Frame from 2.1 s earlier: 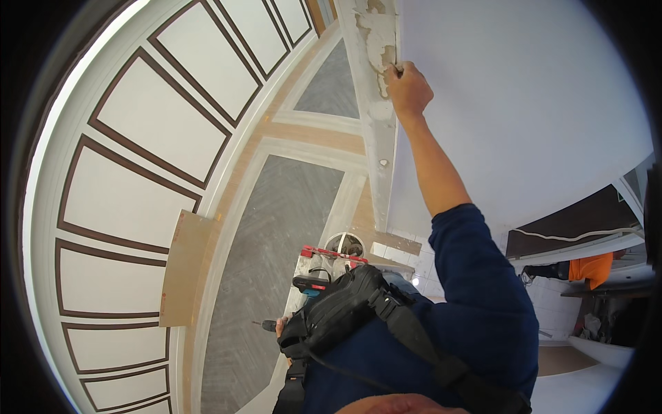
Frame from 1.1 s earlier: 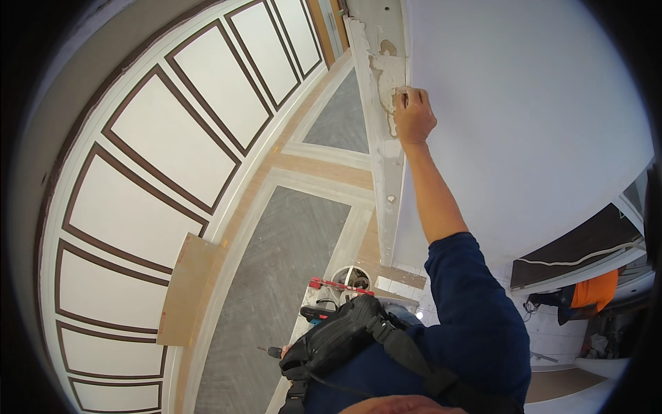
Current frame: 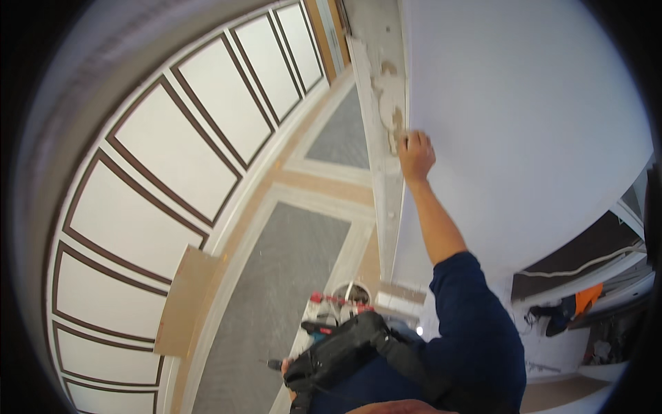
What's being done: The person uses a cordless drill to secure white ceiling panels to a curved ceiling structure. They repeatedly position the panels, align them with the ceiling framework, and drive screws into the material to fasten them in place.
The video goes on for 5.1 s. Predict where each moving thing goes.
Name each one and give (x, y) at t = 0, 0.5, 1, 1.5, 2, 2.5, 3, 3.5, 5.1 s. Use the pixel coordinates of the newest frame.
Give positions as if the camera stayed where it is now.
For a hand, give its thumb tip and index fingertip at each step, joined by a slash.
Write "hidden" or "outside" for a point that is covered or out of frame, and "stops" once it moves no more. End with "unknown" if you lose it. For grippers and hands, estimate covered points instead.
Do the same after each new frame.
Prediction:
blue and black cordless drill: (314, 336) (314, 330) (315, 328) hidden hidden hidden (308, 343) (315, 371) (313, 369)
left hand: (283, 355)/(292, 353) (285, 352)/(295, 350) (287, 352)/(296, 351) (284, 345)/(294, 344) (281, 334)/(291, 335) (280, 337)/(291, 336) (276, 365)/(287, 365) (282, 371)/(292, 368) (282, 371)/(293, 368)
right hand: (405, 136)/(407, 136) (405, 136)/(407, 134) (406, 135)/(408, 135) (422, 258)/(422, 256) (422, 4)/outside outside (436, 148)/(431, 140) (370, 297)/(368, 296) (355, 296)/(357, 296)

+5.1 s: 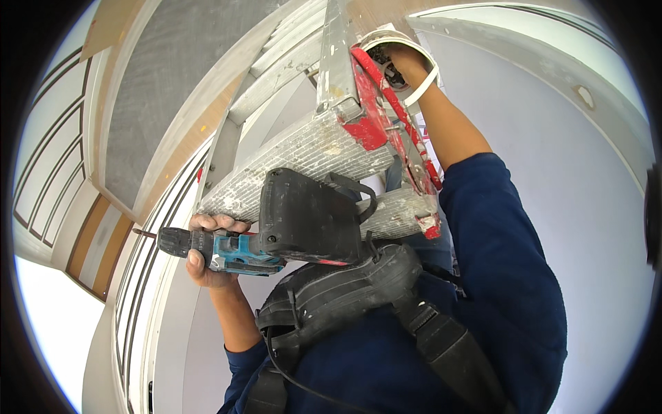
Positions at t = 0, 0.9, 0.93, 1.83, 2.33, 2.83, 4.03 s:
blue and black cordless drill: (248, 246) (243, 250) (241, 251) (241, 252) (239, 250) (251, 246) (263, 239)
left hand: (189, 257)/(210, 222) (189, 260)/(206, 226) (190, 260)/(206, 226) (187, 262)/(203, 229) (184, 263)/(200, 228) (183, 257)/(206, 222) (224, 244)/(228, 228)
right hand: (387, 47)/(389, 47) (388, 51)/(395, 53) (387, 51)/(394, 53) (385, 54)/(391, 56) (378, 57)/(384, 59) (404, 46)/(402, 51) (358, 73)/(375, 70)

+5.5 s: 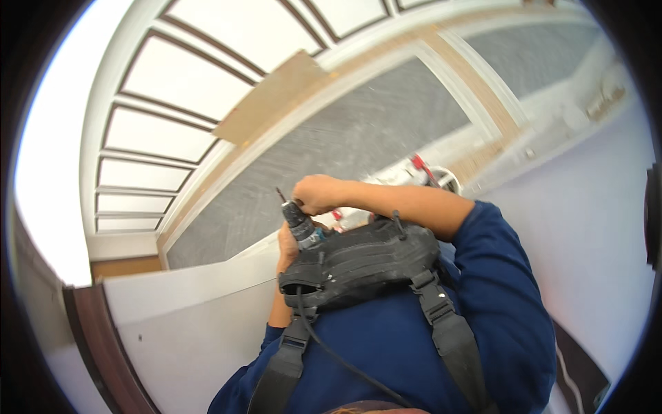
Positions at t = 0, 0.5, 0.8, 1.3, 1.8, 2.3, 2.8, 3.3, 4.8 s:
blue and black cordless drill: (306, 231) (313, 223) (310, 200) (309, 198) (300, 207) (297, 211) (300, 204) (299, 208) (314, 199)
left hand: (293, 212)/(311, 214) (280, 211)/(290, 211) (266, 198)/(278, 191) (218, 211)/(215, 199) (197, 173)/(198, 159) (193, 173)/(205, 170) (202, 159)/(212, 155) (200, 162)/(208, 152) (69, 279)/(70, 253)
right hand: (309, 210)/(308, 209) (330, 221)/(302, 209) (316, 182)/(289, 184) (316, 199)/(296, 178) (314, 212)/(298, 189) (312, 229)/(295, 195) (316, 221)/(299, 187) (306, 200)/(292, 182) (317, 186)/(309, 167)

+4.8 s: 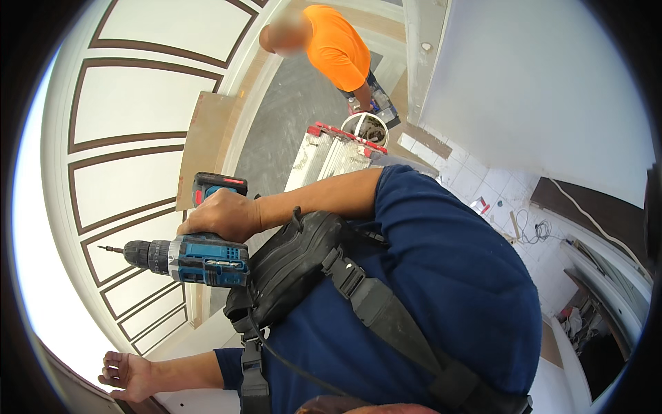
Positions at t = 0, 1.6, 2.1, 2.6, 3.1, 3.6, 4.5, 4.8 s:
blue and black cordless drill: (203, 255) (213, 252) (213, 252) (215, 246) (216, 253) (234, 257) (198, 265) (198, 272)
black drywall screw: (102, 246) (113, 269) (116, 264) (116, 255) (123, 270) (150, 267) (114, 305) (114, 305)
right hand: (200, 242)/(182, 235) (208, 248)/(187, 239) (206, 246)/(190, 237) (205, 244)/(188, 236) (208, 249)/(190, 243) (230, 255)/(212, 249) (189, 250)/(171, 251) (191, 252)/(171, 255)

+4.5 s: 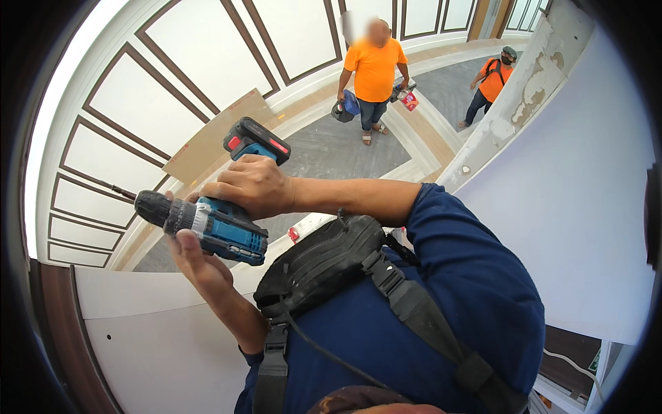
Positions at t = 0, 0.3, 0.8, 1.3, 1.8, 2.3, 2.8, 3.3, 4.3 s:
blue and black cordless drill: (222, 224) (217, 229) (220, 233) (223, 229) (238, 213) (216, 228) (216, 208) (213, 208) (201, 205)
black drywall screw: (106, 185) (105, 186) (115, 180) (125, 169) (143, 153) (91, 177) (85, 134) (64, 123) (75, 120)
left hand: (173, 232)/(172, 200) (185, 223)/(180, 201) (200, 228)/(185, 200) (201, 224)/(188, 196) (197, 208)/(185, 181) (236, 251)/(177, 230) (252, 222)/(200, 243) (241, 223)/(188, 242) (226, 217)/(177, 241)
right hand: (220, 205)/(207, 192) (220, 208)/(205, 195) (226, 213)/(208, 200) (229, 208)/(210, 196) (244, 184)/(222, 176) (226, 196)/(199, 192) (218, 191)/(196, 173) (215, 192)/(192, 168) (208, 195)/(189, 173)

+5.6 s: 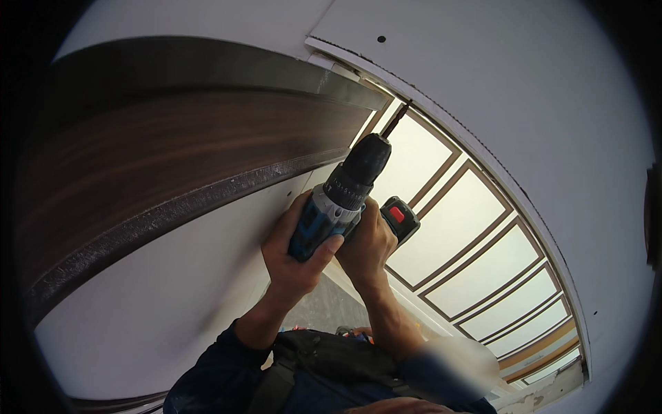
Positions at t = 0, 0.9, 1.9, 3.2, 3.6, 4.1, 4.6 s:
blue and black cordless drill: (334, 214) (333, 211) (336, 212) (397, 359) (377, 397) outside (366, 334)
left hand: (339, 237)/(312, 193) (340, 235)/(312, 189) (341, 237)/(318, 191) (342, 72)/(395, 99) (307, 325)/(312, 323) (303, 332)/(305, 331) (412, 249)/(412, 255)
right hand: (336, 218)/(354, 202) (337, 216)/(353, 200) (343, 220)/(364, 195) (396, 356)/(426, 360) (368, 393)/(395, 398) outside (374, 336)/(397, 337)

